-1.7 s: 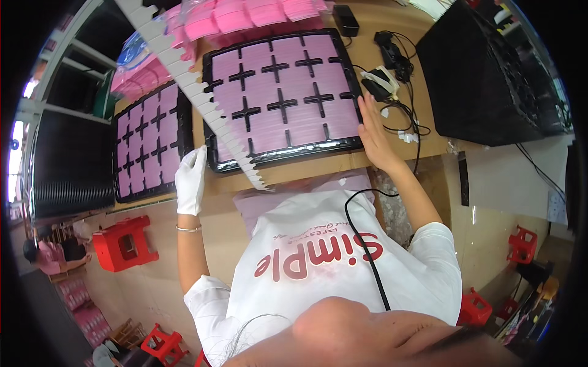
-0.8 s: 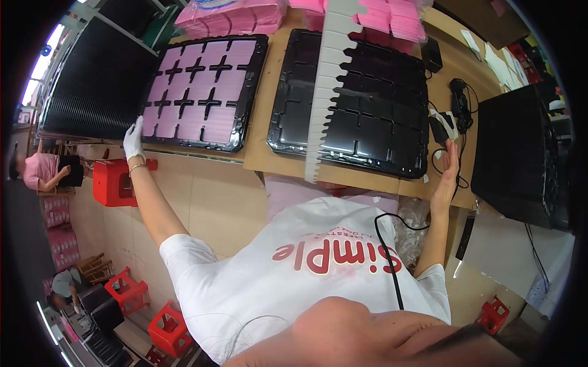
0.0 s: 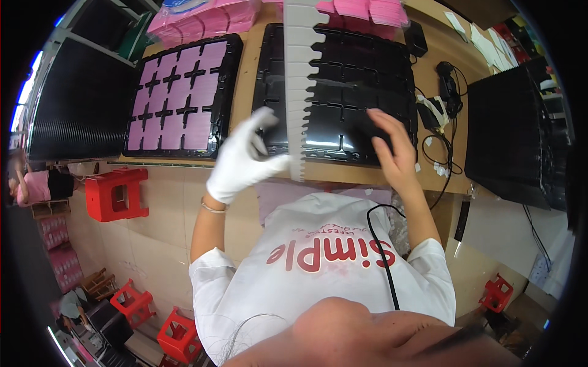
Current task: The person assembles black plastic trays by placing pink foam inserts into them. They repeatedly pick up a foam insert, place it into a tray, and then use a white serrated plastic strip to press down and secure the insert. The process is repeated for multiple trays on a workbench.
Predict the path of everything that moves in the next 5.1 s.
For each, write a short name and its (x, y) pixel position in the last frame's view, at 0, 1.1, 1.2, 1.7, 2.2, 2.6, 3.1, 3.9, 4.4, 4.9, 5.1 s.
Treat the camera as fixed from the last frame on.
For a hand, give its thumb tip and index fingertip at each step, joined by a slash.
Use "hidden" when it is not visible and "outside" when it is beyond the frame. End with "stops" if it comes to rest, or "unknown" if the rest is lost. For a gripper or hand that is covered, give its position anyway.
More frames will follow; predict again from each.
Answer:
white serrated strip: (300, 87) (256, 80) (233, 70) (251, 61) (232, 63) (221, 82) (180, 107) (225, 97) (256, 89) (268, 87) (258, 87)
small white adhesive tab: hidden hidden (289, 161) (286, 39) (284, 47) hidden hidden hidden hidden hidden hidden
left hand: (285, 152)/(273, 124) (261, 121)/(262, 121) (251, 119)/(252, 118) (266, 122)/(266, 122) (266, 120)/(267, 121) (254, 119)/(256, 122) (236, 134)/(238, 136) (230, 134)/(233, 136) (249, 131)/(251, 125) (284, 114)/(280, 117) (266, 121)/(263, 123)
right hand: (376, 139)/(374, 115) (306, 157)/(306, 151) (302, 155)/(303, 152) (285, 36)/(288, 33) (289, 40)/(289, 40) (291, 140)/(291, 135) (277, 132)/(279, 126) (283, 157)/(281, 149) (280, 154)/(275, 139) (286, 136)/(286, 131) (278, 152)/(274, 140)

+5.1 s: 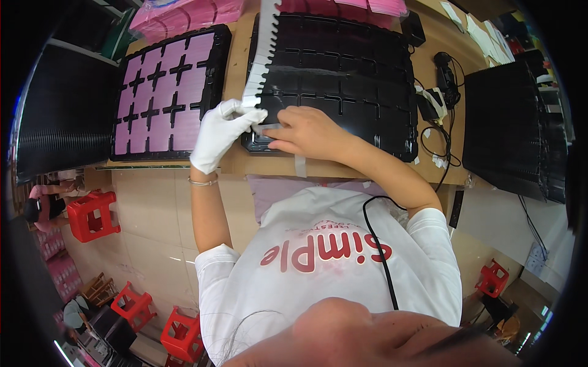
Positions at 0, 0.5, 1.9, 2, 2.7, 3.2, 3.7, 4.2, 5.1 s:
white serrated strip: (254, 83) (266, 83) (256, 84) (256, 83) (287, 76) (298, 55) (298, 55) (301, 53) (291, 65)
small white adhesive tab: hidden hidden hidden hidden (306, 153) (383, 44) (383, 44) (384, 44) (398, 101)
left hand: (261, 116)/(257, 118) (275, 111)/(270, 106) (255, 116)/(255, 114) (262, 107)/(259, 106) (298, 107)/(294, 112) (309, 115)/(304, 118) (310, 120)/(305, 122) (312, 121)/(306, 124) (320, 120)/(312, 122)
right hand: (274, 148)/(269, 135) (283, 134)/(282, 131) (278, 136)/(278, 130) (276, 135)/(277, 129) (315, 156)/(316, 151) (384, 43)/(388, 42) (383, 43)/(389, 42) (384, 42)/(390, 42) (402, 85)/(392, 85)

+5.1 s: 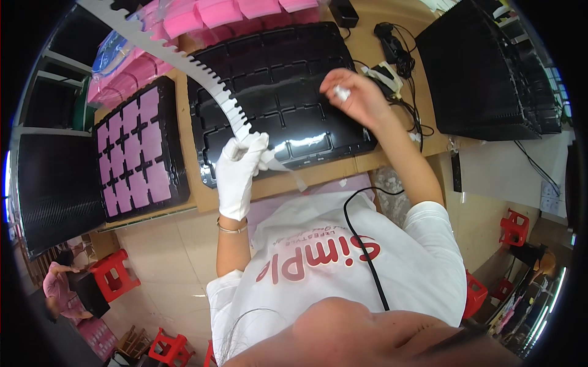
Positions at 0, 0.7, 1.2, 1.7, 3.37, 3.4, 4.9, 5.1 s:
pink foam insert: hidden hidden hidden hidden outside outside (278, 94) (280, 94)
white serrated strip: (222, 97) (238, 92) (239, 87) (236, 103) (175, 90) stops
small white adhesive tab: hidden (349, 131) (347, 130) (432, 177) hidden hidden hidden hidden
left hand: (264, 139)/(260, 143) (277, 136)/(277, 142) (280, 138)/(278, 144) (268, 173)/(263, 174) (274, 35)/(268, 27) (275, 34)/(270, 22) (222, 150)/(199, 145) (226, 150)/(199, 142)
right hand: (341, 74)/(331, 79) (353, 131)/(357, 129) (349, 126)/(355, 124) (434, 176)/(435, 175) outside outside (348, 110)/(357, 91) (349, 110)/(357, 92)

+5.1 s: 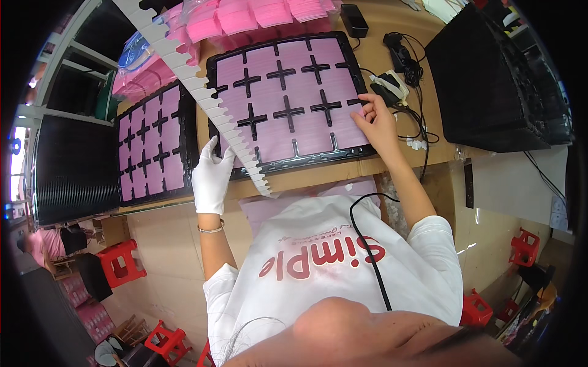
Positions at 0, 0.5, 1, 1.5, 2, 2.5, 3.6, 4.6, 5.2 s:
black plastic tray: (288, 101) (288, 101) (288, 101) (288, 101) (264, 98) (156, 145) stops
pink foam insert: (288, 99) (286, 99) (287, 98) (286, 100) (261, 95) (151, 146) stops
white serrated strip: (204, 99) (204, 99) (204, 99) (204, 99) (204, 99) (204, 99) (185, 132) (237, 105) (234, 106)
left hand: (235, 149)/(212, 141) (227, 81)/(215, 69) (231, 105)/(230, 90) (210, 154)/(202, 149) (195, 135)/(187, 132) (110, 188)/(110, 188) (224, 144)/(225, 147) (219, 145)/(219, 150) (221, 147)/(220, 146)
right hand: (353, 116)/(361, 98) (332, 55)/(332, 43) (351, 76)/(344, 74) (368, 140)/(361, 129) (384, 129)/(384, 98) (383, 132)/(382, 103) (266, 177)/(268, 171) (231, 69)/(232, 67) (232, 78)/(234, 74)

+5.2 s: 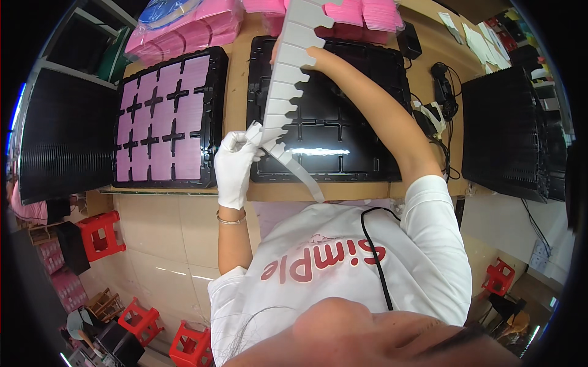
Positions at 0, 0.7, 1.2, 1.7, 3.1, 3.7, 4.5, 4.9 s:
white serrated strip: (281, 96) (246, 126) (244, 123) (268, 118) (265, 69) (275, 91) (256, 64) (227, 72)
small white adhesive tab: hidden hidden hidden hidden hidden (339, 163) (389, 151) (445, 200)
left hand: (256, 139)/(255, 138) (237, 149)/(237, 154) (240, 160)/(241, 163) (250, 159)/(247, 160) (288, 144)/(284, 138) (336, 149)/(329, 152) (344, 152)/(337, 153) (319, 172)/(313, 170)
right hand: (280, 62)/(282, 58) (282, 180)/(285, 174) (276, 146)/(280, 140) (290, 155)/(283, 155) (388, 77)/(388, 76) (346, 170)/(349, 166) (393, 149)/(398, 148) (449, 202)/(451, 201)

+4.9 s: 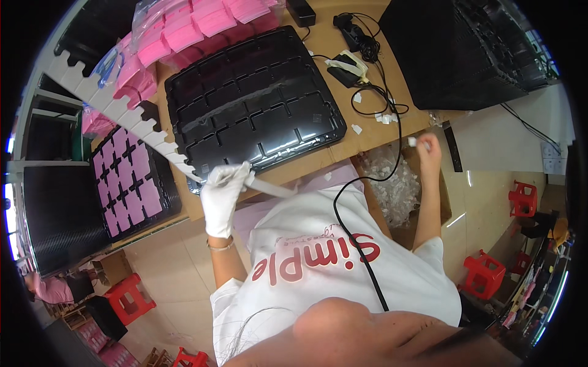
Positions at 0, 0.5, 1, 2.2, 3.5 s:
pink foam insert: hidden hidden (198, 21) (229, 67) (250, 105)
white serrated strip: (138, 123) (170, 113) stops
left hand: (245, 167)/(242, 167) (154, 147)/(148, 148) (221, 46)/(214, 51) (183, 128)/(185, 133) (199, 95)/(189, 81)
right hand: (416, 141)/(419, 139) (367, 76)/(366, 68) (216, 22)/(212, 15) (304, 81)/(309, 68) (279, 57)/(280, 39)

